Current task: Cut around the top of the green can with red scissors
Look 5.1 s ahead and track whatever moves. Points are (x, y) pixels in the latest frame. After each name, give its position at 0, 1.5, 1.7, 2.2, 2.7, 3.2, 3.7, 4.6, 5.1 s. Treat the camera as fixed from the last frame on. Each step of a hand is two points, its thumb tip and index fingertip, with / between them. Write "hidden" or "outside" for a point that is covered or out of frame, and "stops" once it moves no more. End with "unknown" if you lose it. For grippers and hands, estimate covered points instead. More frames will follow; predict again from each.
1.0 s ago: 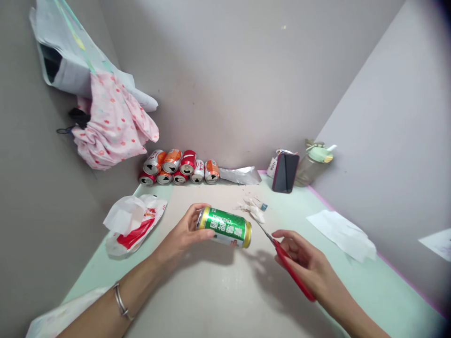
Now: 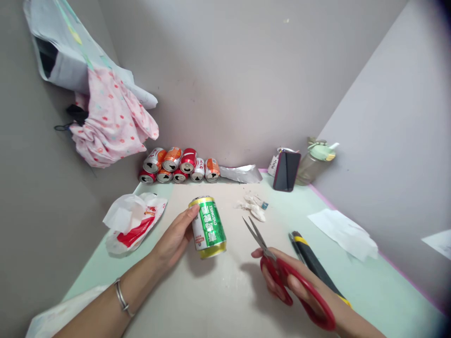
green and gold beer can: (208, 227) (205, 223) (203, 219) (197, 211) (200, 216) (196, 217) (201, 220) (214, 227) (217, 232)
red-handled scissors: (276, 266) (276, 268) (276, 267) (273, 267) (272, 270) (261, 272) (254, 288) (261, 271) (259, 271)
left hand: (200, 203)/(208, 207) (203, 211)/(215, 216) (199, 206)/(210, 210) (190, 200)/(200, 201) (194, 203)/(206, 207) (190, 201)/(200, 200) (189, 198)/(205, 201) (209, 212)/(210, 209) (211, 217)/(213, 208)
right hand: (285, 276)/(255, 260) (272, 269)/(254, 262) (273, 265)/(254, 260) (269, 266)/(253, 262) (268, 271)/(250, 262) (263, 288)/(250, 259) (260, 303)/(241, 273) (268, 285)/(254, 254) (270, 284)/(254, 255)

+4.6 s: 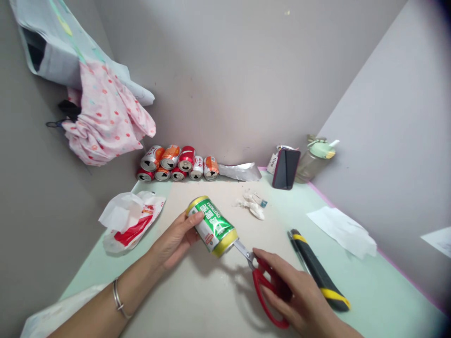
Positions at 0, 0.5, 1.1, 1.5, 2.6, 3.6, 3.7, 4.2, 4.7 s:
green and gold beer can: (212, 226) (215, 231) (218, 241) (211, 234) (214, 243) (215, 243) (217, 242) (214, 240) (199, 214)
red-handled scissors: (259, 269) (257, 269) (263, 280) (264, 275) (268, 280) (269, 279) (270, 277) (267, 274) (263, 264)
left hand: (206, 210)/(208, 208) (209, 216)/(211, 207) (205, 222)/(212, 211) (198, 219)/(208, 200) (196, 228)/(210, 209) (196, 240)/(210, 207) (198, 239)/(211, 209) (199, 242)/(210, 207) (188, 202)/(191, 193)
right hand: (266, 284)/(252, 253) (268, 282)/(252, 254) (269, 290)/(257, 262) (276, 284)/(261, 258) (279, 292)/(265, 263) (279, 291)/(267, 262) (280, 291)/(268, 260) (280, 287)/(266, 259) (271, 274)/(258, 250)

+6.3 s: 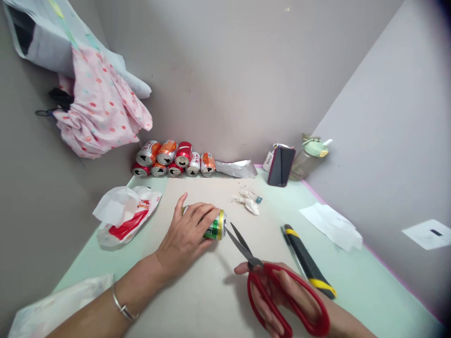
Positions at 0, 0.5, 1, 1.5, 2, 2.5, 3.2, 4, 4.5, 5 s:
green and gold beer can: (205, 223) (206, 223) (210, 230) (202, 234) (202, 226) (204, 229) (208, 209) (213, 217) (210, 231) (202, 260)
red-handled scissors: (262, 272) (262, 266) (258, 266) (254, 269) (254, 275) (257, 277) (265, 259) (268, 264) (260, 277) (255, 289)
left hand: (212, 231)/(221, 212) (210, 231)/(222, 213) (221, 240)/(219, 220) (216, 246)/(214, 217) (209, 236)/(212, 209) (215, 246)/(213, 212) (207, 212)/(202, 200) (207, 212)/(210, 206) (204, 235)/(216, 211) (213, 292)/(223, 247)
right hand: (273, 266)/(237, 266) (274, 257)/(235, 268) (259, 263)/(235, 262) (246, 287)/(241, 261) (254, 285)/(243, 275) (248, 286)/(247, 284) (257, 257)/(245, 254) (260, 269)/(249, 261) (253, 282)/(245, 274) (243, 315)/(249, 290)

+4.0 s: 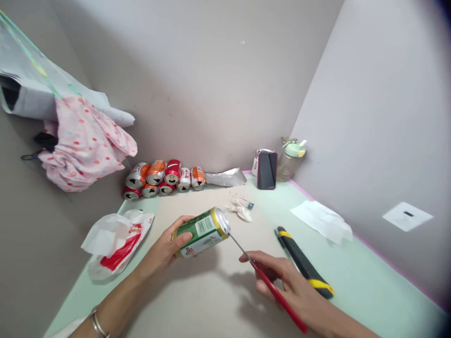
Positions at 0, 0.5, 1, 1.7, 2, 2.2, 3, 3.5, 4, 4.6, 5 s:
green and gold beer can: (202, 233) (199, 247) (191, 280) (189, 279) (188, 282) (188, 280) (192, 272) (192, 255) (196, 262) stops
red-handled scissors: (259, 272) (255, 288) (251, 301) (253, 299) (253, 300) (253, 300) (255, 279) (266, 262) (258, 283) (259, 285) (260, 287)
left hand: (194, 229)/(199, 222) (191, 253)/(205, 226) (200, 311)/(215, 262) (206, 306)/(212, 253) (202, 316)/(213, 257) (205, 304)/(213, 255) (215, 272)/(213, 242) (210, 259)/(204, 222) (215, 276)/(211, 228) (216, 281)/(213, 230) (213, 272)/(210, 228)
right hand: (251, 278)/(242, 272) (248, 294)/(240, 287) (241, 332)/(246, 304) (240, 335)/(261, 313) outside/(260, 315) (242, 336)/(263, 317) (242, 303)/(248, 277) (253, 264)/(250, 256) (248, 287)/(246, 281) (251, 288)/(248, 284) (249, 290)/(254, 294)

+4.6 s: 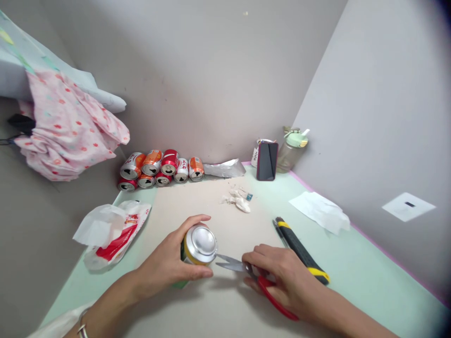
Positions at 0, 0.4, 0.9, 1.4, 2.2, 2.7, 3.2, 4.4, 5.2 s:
green and gold beer can: (195, 254) (196, 251) (191, 267) (187, 286) (195, 273) (192, 266) (195, 255) (199, 255) (196, 248)
red-handled scissors: (256, 274) (257, 276) (255, 274) (254, 292) (253, 286) (256, 279) (257, 280) (265, 292) (258, 285)
left hand: (213, 271)/(211, 221) (211, 262)/(208, 218) (214, 273)/(213, 226) (206, 304)/(221, 244) (212, 295)/(219, 231) (209, 284)/(215, 227) (209, 271)/(211, 222) (210, 268)/(204, 215) (213, 257)/(206, 213)
right hand: (249, 277)/(246, 273) (247, 279)/(252, 282) (244, 277)/(245, 271) (240, 314)/(251, 301) (240, 321)/(249, 293) (245, 309)/(254, 288) (242, 300)/(256, 289) (272, 298)/(257, 325) (253, 296)/(248, 310)

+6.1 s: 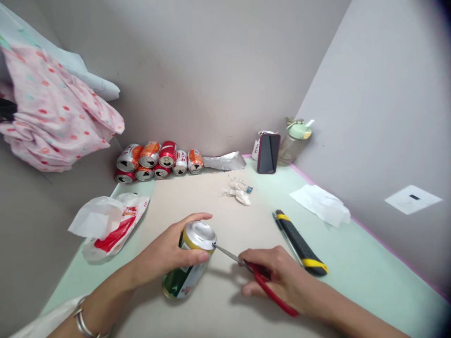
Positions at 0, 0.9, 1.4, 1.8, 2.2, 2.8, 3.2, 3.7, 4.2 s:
green and gold beer can: (190, 260) (197, 243) (191, 273) (188, 279) (189, 272) (196, 252) (197, 249) (198, 242) (189, 268)
red-handled scissors: (252, 269) (255, 264) (254, 264) (254, 267) (254, 270) (255, 267) (253, 265) (255, 264) (255, 259)
left hand: (210, 254)/(212, 217) (211, 252)/(204, 207) (214, 267)/(219, 227) (211, 272)/(218, 232) (210, 273)/(216, 227) (212, 265)/(212, 216) (211, 261)/(212, 217) (211, 247)/(205, 212) (212, 258)/(213, 226)
right hand: (239, 293)/(251, 281) (243, 275)/(250, 266) (244, 268)/(246, 260) (242, 270)/(242, 257) (246, 304)/(245, 271) (242, 281)/(249, 270) (241, 273)/(247, 266) (243, 269)/(250, 264) (246, 257)/(248, 251)

